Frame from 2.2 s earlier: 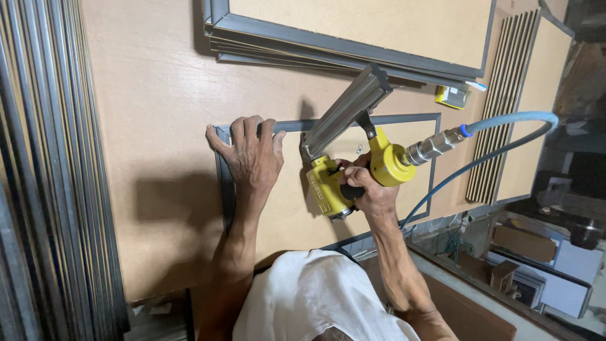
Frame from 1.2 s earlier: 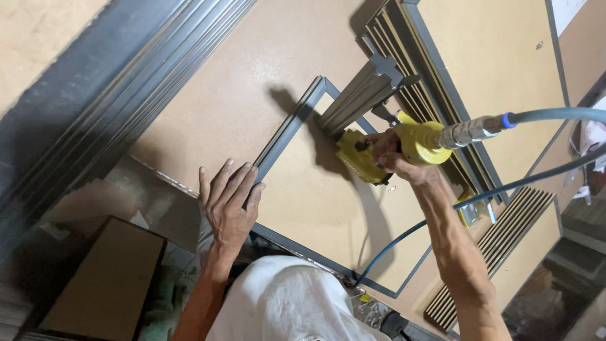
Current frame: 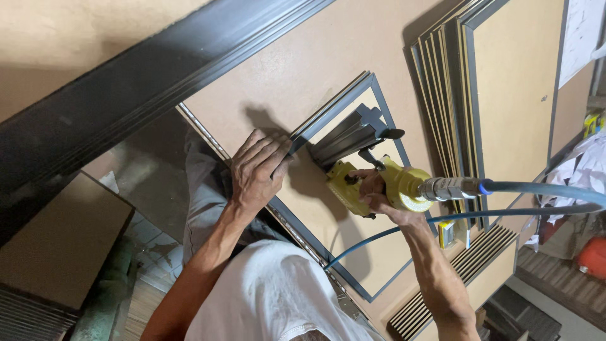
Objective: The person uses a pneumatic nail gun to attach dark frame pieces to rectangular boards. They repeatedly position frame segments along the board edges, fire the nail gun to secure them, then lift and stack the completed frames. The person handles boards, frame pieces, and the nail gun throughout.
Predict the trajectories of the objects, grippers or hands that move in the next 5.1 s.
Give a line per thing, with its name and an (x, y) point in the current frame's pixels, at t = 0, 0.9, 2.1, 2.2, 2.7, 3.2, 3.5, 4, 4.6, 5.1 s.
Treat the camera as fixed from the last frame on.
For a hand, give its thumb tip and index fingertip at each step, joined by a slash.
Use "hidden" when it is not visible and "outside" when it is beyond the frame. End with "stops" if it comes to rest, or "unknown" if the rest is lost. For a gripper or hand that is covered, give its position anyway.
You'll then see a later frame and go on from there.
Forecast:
yellow pneumatic nail gun with blue hose: (371, 170) (371, 244) (369, 248) (374, 252) (388, 285) (386, 283) (388, 280) (387, 273) (395, 283) (406, 307)
tan board with dark frame: (343, 185) (355, 191) (346, 177) (349, 174) (354, 197) (352, 195) (355, 197) (359, 198) (360, 199) (371, 223)
left hand: (288, 156)/(288, 140) (304, 202)/(307, 156) (291, 229)/(310, 184) (290, 227)/(310, 182) (316, 255)/(336, 219) (315, 253)/(334, 218) (316, 253)/(335, 216) (315, 248)/(337, 213) (316, 252)/(337, 217) (337, 275)/(355, 245)
right hand: (367, 201)/(373, 199) (372, 263)/(379, 258) (380, 270)/(385, 266) (382, 272)/(385, 270) (400, 311)/(397, 302) (398, 309)/(397, 299) (402, 311)/(400, 299) (399, 301)/(404, 292) (411, 313)/(402, 295) (423, 335)/(426, 326)

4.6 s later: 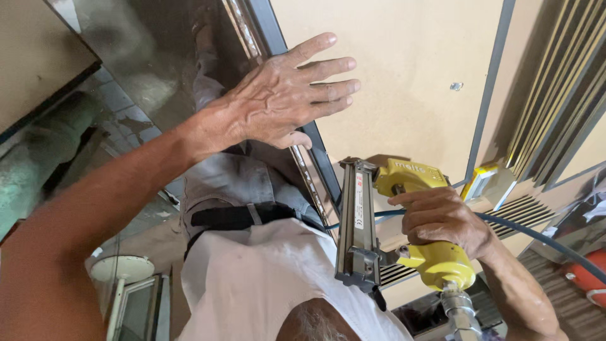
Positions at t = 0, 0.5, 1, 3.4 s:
yellow pneumatic nail gun with blue hose: (400, 216) (394, 252) (392, 246) (386, 239)
tan board with dark frame: (393, 81) (392, 133) (398, 136) (398, 65)
left hand: (300, 145)/(348, 98) (320, 190)/(359, 155) (317, 185)/(357, 156) unknown
right hand: (410, 258)/(414, 228) (409, 290)/(416, 280) (410, 282)/(413, 275) (387, 211)/(386, 210)

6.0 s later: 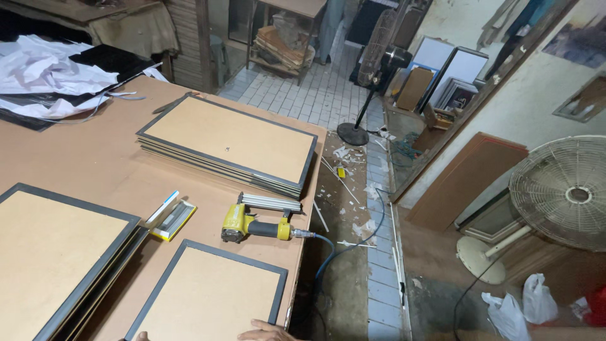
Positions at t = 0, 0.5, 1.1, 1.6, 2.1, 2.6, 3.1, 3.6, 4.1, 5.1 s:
yellow pneumatic nail gun with blue hose: (256, 221) (256, 221) (256, 221) (256, 221) (262, 221) (279, 262) (244, 296) (235, 301) (233, 304) (179, 276)
tan board with dark frame: (210, 301) (202, 317) (192, 334) outside outside outside outside stops

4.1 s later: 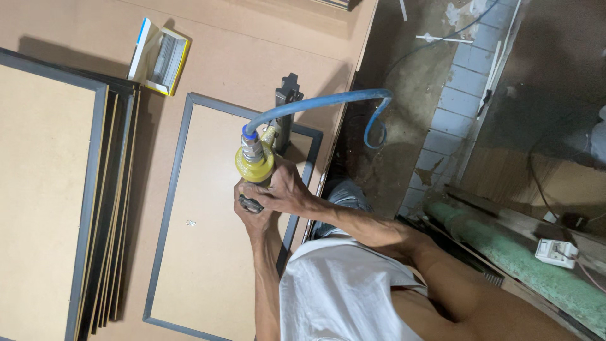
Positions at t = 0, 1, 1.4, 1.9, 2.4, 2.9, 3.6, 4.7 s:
yellow pneumatic nail gun with blue hose: (263, 152) (192, 126) (201, 132) (245, 106) (200, 111) (208, 122) (192, 184) (163, 259)
tan board with dark frame: (225, 225) (225, 225) (225, 225) (216, 242) (224, 252) (210, 265) (213, 272) (185, 308)
left hand: (275, 195)/(250, 176) (220, 168)/(192, 163) (226, 176)/(199, 161) (181, 212)/(172, 219) (198, 201)/(191, 211) (192, 208)/(186, 217) (189, 205)/(182, 211) (171, 265)/(169, 263)
right hand: (246, 190)/(252, 166) (175, 165)/(181, 136) (183, 169)/(185, 142) (244, 99)/(252, 91) (209, 103)/(209, 96) (220, 114)/(220, 109) (204, 179)/(200, 170) (177, 253)/(170, 248)

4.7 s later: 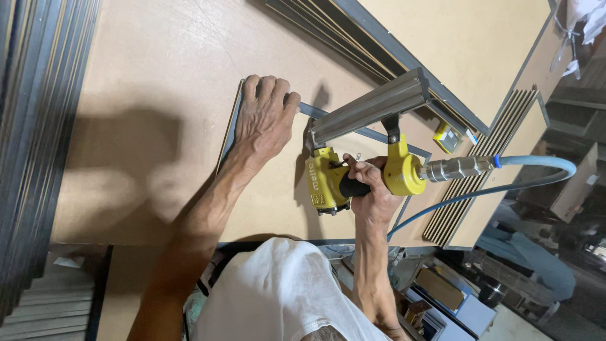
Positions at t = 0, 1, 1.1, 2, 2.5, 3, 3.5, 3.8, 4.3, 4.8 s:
yellow pneumatic nail gun with blue hose: (360, 152) (327, 101) (326, 98) (304, 162) (303, 162) (344, 216) (332, 224) (339, 217) (350, 204) (347, 200)
tan board with dark frame: (312, 180) (302, 172) (301, 174) (284, 187) (283, 194) (296, 170) (287, 160) (298, 148) (311, 134) (304, 132)
left hand: (295, 102)/(294, 95) (234, 184)/(217, 169) (233, 182)/(218, 166) (224, 175)/(211, 159) (223, 178)/(208, 160) (266, 229)/(255, 177) (266, 222)/(260, 174) (275, 207)/(262, 156) (284, 202)/(274, 150) (284, 203)/(275, 152)
right hand: (363, 170)/(371, 165) (333, 126)/(339, 124) (333, 127)/(335, 119) (310, 186)/(313, 187) (309, 188)/(315, 186) (351, 228)/(358, 221) (358, 245)/(350, 240) (361, 240)/(358, 225) (372, 227)/(370, 218) (370, 223)/(365, 216)

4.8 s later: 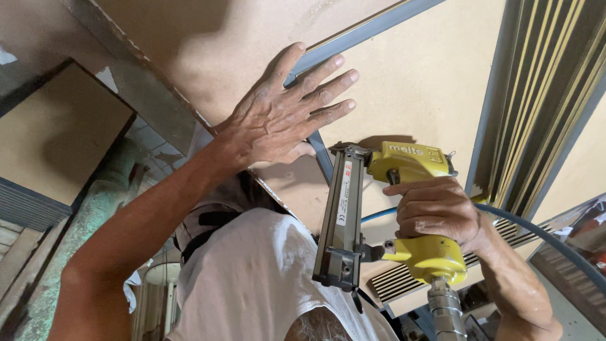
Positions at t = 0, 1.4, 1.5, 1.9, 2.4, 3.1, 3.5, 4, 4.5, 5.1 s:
yellow pneumatic nail gun with blue hose: (390, 204) (393, 247) (392, 246) (391, 247) (394, 272) (395, 275) (397, 267) (352, 287) (399, 275) (399, 275)
tan board with dark frame: (407, 104) (394, 143) (395, 143) (392, 145) (393, 169) (402, 186) (367, 128) (359, 114) (358, 125) (400, 138)
left hand: (312, 160)/(351, 103) (323, 190)/(365, 149) (322, 189)/(364, 149) (321, 193)/(363, 150) (331, 208)/(371, 177) (332, 217)/(373, 187) (328, 196)/(349, 190) (295, 182)/(307, 183) (347, 99)/(345, 73) outside
right hand: (398, 242)/(398, 233) (401, 279)/(402, 270) (401, 278)/(402, 269) (400, 277)/(401, 266) (400, 302)/(399, 291) (407, 307)/(406, 293) (385, 274)/(394, 274) (348, 296)/(343, 296) (389, 265)/(385, 252) (413, 247)/(421, 243)

